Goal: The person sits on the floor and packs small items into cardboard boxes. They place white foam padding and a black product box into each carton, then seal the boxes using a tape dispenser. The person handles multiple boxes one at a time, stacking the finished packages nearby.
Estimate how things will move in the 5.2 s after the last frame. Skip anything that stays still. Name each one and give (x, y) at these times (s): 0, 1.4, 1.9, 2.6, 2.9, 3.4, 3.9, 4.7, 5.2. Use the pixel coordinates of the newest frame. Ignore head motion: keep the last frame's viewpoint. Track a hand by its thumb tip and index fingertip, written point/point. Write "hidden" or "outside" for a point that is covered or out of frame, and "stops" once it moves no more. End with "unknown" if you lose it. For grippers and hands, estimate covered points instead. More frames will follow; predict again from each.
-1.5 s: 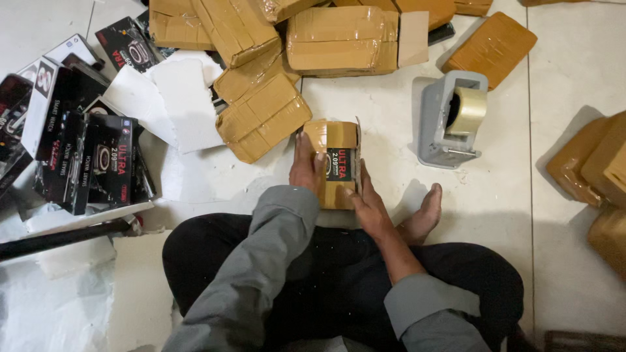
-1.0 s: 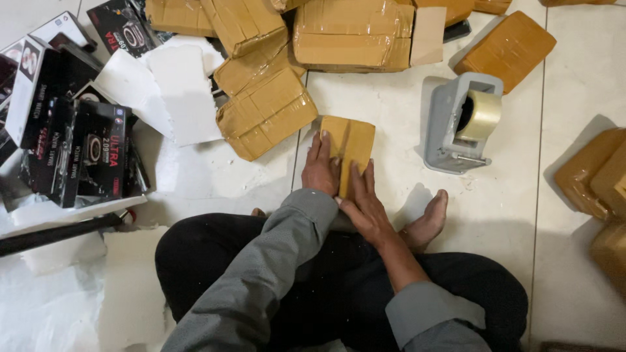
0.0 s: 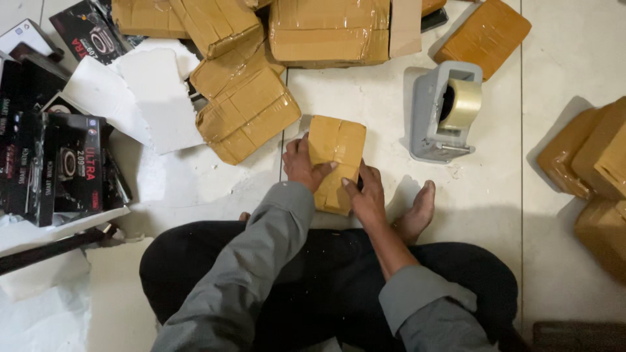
brown cardboard box: (335, 163) (345, 201) (377, 240) (298, 149) (316, 173) (327, 192) (321, 184) (326, 184) (326, 179)
gray tape dispenser with clear tape: (446, 111) (446, 111) (446, 111) (446, 111) (446, 111) (446, 111) (446, 111) (393, 100) (366, 89)
left hand: (336, 167)/(306, 133) (356, 199)/(367, 191) (388, 282)/(401, 267) (291, 122)/(283, 112) (315, 144)/(308, 132) (334, 164)/(322, 153) (329, 155)/(317, 145) (333, 156)/(319, 152) (324, 149)/(325, 150)
right hand: (346, 181)/(359, 157) (418, 183)/(359, 147) (381, 177)/(380, 162) (321, 193)/(321, 174) (327, 182)/(337, 154) (325, 183)/(365, 136) (406, 157)/(422, 127) (428, 100)/(406, 105) (416, 141)/(409, 133)

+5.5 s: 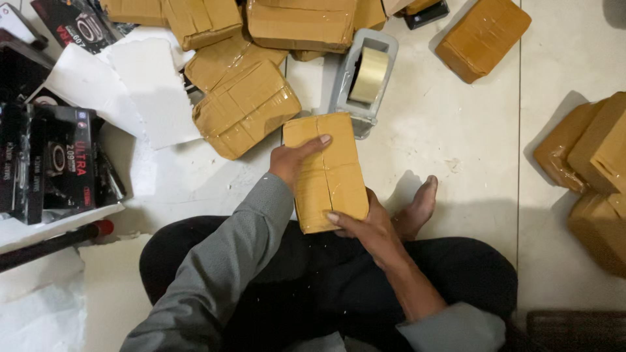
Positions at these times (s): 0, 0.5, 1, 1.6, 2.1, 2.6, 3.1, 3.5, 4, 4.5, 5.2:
brown cardboard box: (326, 173) (329, 180) (340, 192) (346, 192) (348, 173) (355, 174) (357, 178) (354, 185) stops
left hand: (326, 141)/(326, 140) (330, 145)/(331, 144) (347, 158)/(343, 157) (359, 159)/(353, 164) (363, 145)/(345, 154) (364, 148)/(338, 156) (369, 150)/(344, 164) (363, 161)/(331, 167) (370, 164)/(352, 160) (368, 162)/(342, 165) (367, 159)/(339, 163)
right hand: (334, 216)/(344, 188) (333, 220)/(346, 196) (339, 234)/(349, 212) (384, 117)/(387, 121) (364, 99)/(371, 108) (372, 134)/(374, 142) (379, 198)/(402, 183) (371, 233)/(388, 216) (361, 247)/(374, 237) (359, 244)/(375, 238) (352, 249)/(394, 216)

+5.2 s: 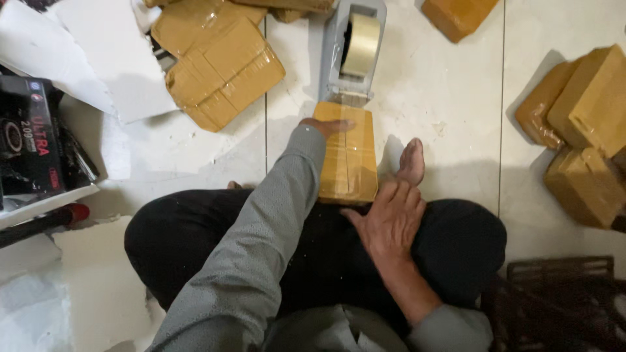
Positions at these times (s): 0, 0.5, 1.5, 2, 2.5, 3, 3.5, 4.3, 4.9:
brown cardboard box: (345, 153) (346, 153) (350, 165) (353, 168) (356, 167) (358, 162) (359, 160) (363, 165) (359, 170)
left hand: (355, 122)/(326, 129) (353, 122)/(321, 134) (336, 133)/(318, 133) (339, 126)/(328, 121) (339, 122)/(329, 116) (357, 115)/(332, 113) (362, 127)/(335, 115) (332, 115)/(331, 118) (332, 115)/(334, 119)
right hand: (342, 212)/(384, 178) (382, 156)/(384, 151) (371, 146)/(371, 128) (373, 151)/(372, 133) (377, 152)/(378, 133) (381, 152)/(383, 132) (332, 220)/(358, 174) (328, 254)/(357, 189) (320, 178)/(352, 115)

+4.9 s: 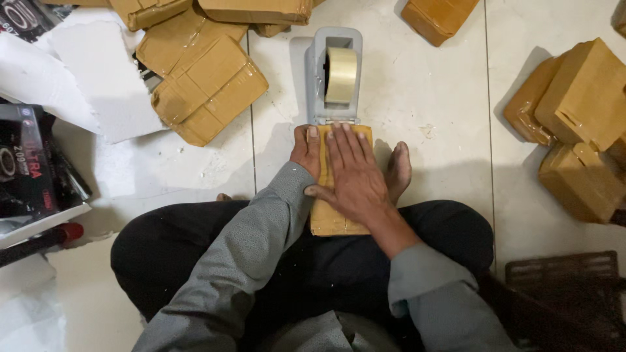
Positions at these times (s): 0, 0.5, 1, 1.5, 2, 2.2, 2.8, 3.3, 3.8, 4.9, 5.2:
brown cardboard box: (342, 180) (341, 179) (343, 177) (339, 180) (334, 168) (338, 168) (335, 165) (333, 168) (343, 167) (347, 173) (343, 174)
gray tape dispenser with clear tape: (336, 77) (336, 77) (336, 77) (335, 73) (353, 62) (358, 61) (358, 61) (361, 66) (372, 49) (376, 51) (370, 61)
left hand: (313, 126)/(317, 128) (313, 126)/(314, 127) (313, 127)/(314, 128) (300, 105)/(329, 127) (295, 91)/(325, 109) (314, 99)/(336, 106) (321, 95)/(342, 114) (315, 94)/(324, 108) (342, 72)/(364, 109) (372, 94)/(359, 104) (361, 116)/(353, 122)
right hand: (301, 190)/(330, 126) (309, 243)/(322, 174) (355, 202)/(389, 162) (337, 166)/(341, 169) (338, 155)/(338, 164) (338, 154)/(338, 160) (336, 151)/(336, 157) (336, 153)/(332, 160) (348, 151)/(346, 163) (352, 158)/(342, 164) (347, 160)/(342, 168)

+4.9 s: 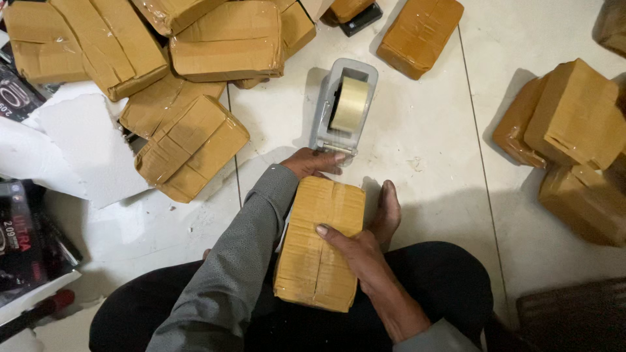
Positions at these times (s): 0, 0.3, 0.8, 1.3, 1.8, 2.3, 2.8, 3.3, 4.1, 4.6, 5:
brown cardboard box: (321, 243) (319, 242) (312, 251) (312, 306) (312, 344) (274, 312) (292, 298) (296, 304) (294, 294) (302, 311) (289, 314)
gray tape dispenser with clear tape: (345, 110) (343, 117) (339, 137) stops
left hand: (342, 157)/(337, 158) (338, 173)/(333, 177) (316, 187)/(318, 191) (306, 336)/(310, 320) outside (291, 340)/(240, 311) (232, 287)/(224, 263) (242, 281)/(234, 265) (235, 290)/(233, 277) (286, 323)/(244, 285) (285, 329)/(237, 291)
right hand: (323, 230)/(318, 231) (320, 229)/(319, 232) (304, 266)/(315, 237) (310, 309)/(321, 282) (310, 331)/(318, 311) (304, 335)/(321, 277) (350, 260)/(335, 243) (267, 299)/(275, 264) (351, 227)/(388, 210) (283, 313)/(300, 303) (279, 302)/(299, 294)

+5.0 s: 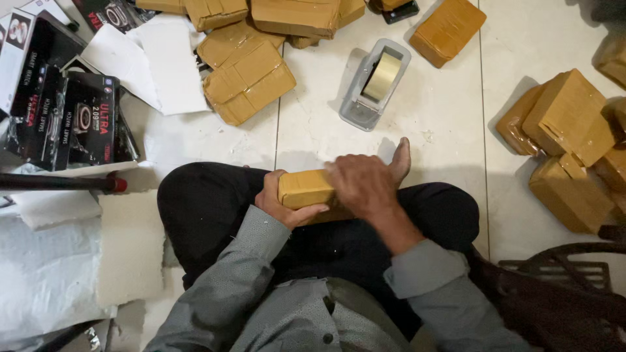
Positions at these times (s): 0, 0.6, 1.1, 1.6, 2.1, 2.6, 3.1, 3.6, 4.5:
brown cardboard box: (328, 194) (333, 186) (342, 203) (331, 209) (360, 224) (330, 224) (335, 216) (335, 221) (327, 235)
left hand: (320, 212)/(286, 179) (299, 164)/(299, 151) (319, 260)/(301, 171) (308, 221)/(298, 187) (313, 222)/(323, 205) (326, 224)/(341, 195) (301, 199)/(318, 193) (319, 209)/(316, 193) (330, 187)/(312, 184)
right hand: (328, 169)/(339, 177) (375, 186)/(380, 160) (387, 186)/(379, 165) (351, 206)/(352, 196) (399, 203)/(396, 161) (363, 179)/(352, 153) (367, 186)/(363, 164) (365, 192)/(368, 160) (352, 210)/(349, 175)

